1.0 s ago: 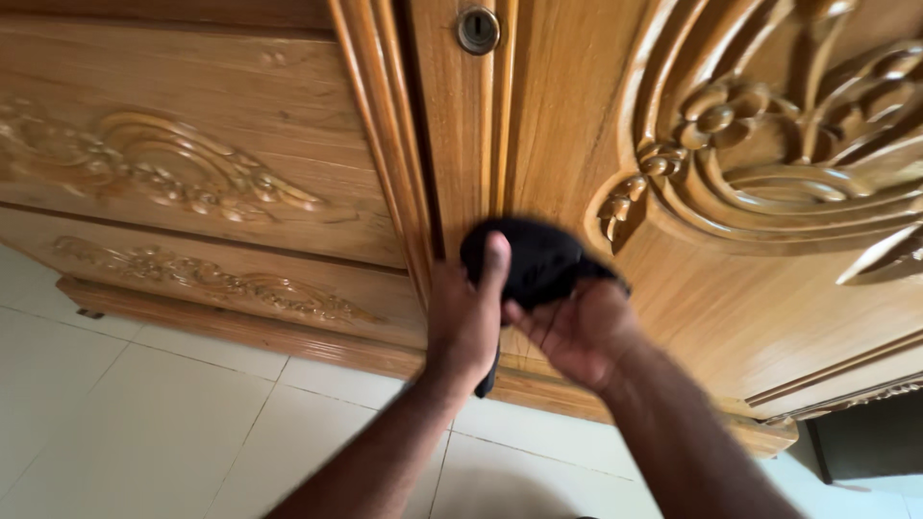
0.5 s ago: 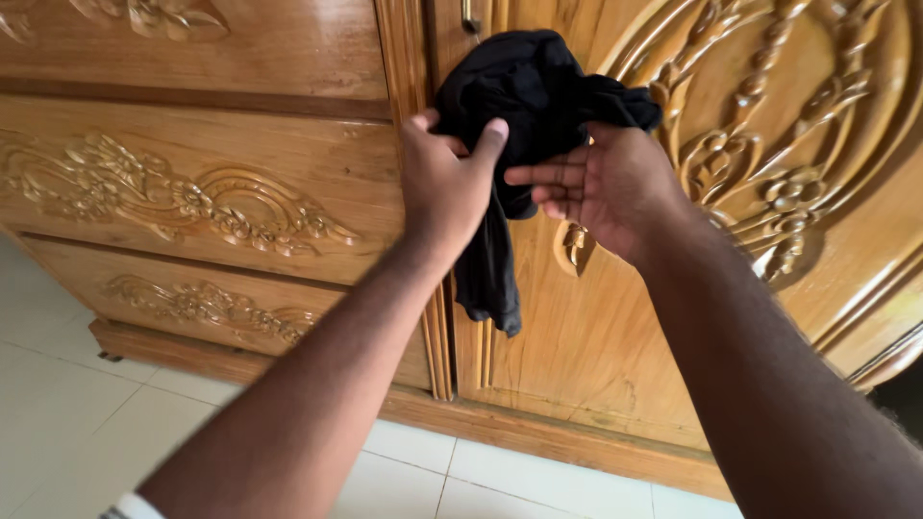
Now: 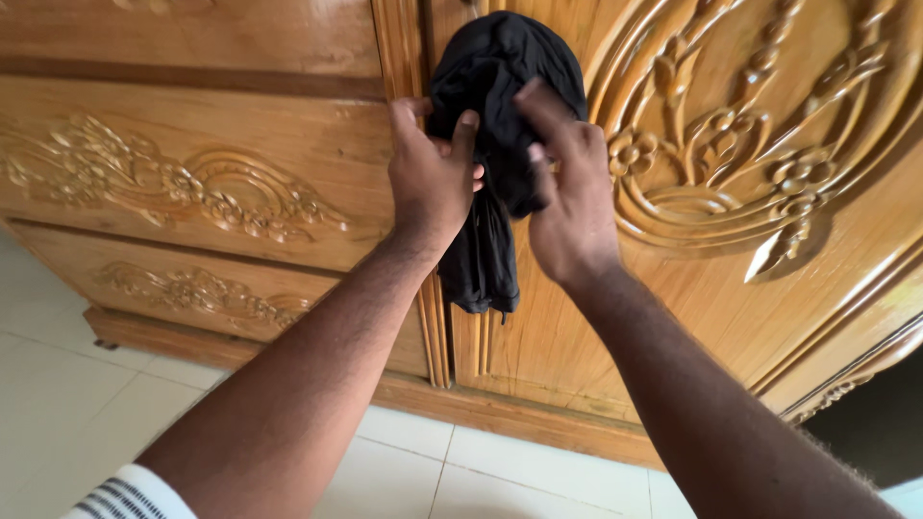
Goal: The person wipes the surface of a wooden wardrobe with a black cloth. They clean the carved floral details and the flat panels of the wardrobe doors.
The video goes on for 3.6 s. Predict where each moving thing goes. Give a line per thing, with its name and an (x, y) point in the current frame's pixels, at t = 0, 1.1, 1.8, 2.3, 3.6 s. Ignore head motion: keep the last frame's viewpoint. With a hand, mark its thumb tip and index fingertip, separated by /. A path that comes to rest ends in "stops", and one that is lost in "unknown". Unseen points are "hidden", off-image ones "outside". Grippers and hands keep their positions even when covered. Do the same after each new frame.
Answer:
black cloth: (500, 127) (488, 461) (555, 445) (605, 455) (624, 475)
left hand: (474, 118)/(437, 108) (455, 401)/(451, 404) (569, 370)/(561, 378) (542, 411)/(532, 404) (544, 424)/(537, 424)
right hand: (537, 156)/(533, 101) (557, 484)/(560, 465) (560, 440)/(564, 408) (667, 431)/(647, 428) (680, 440)/(725, 454)

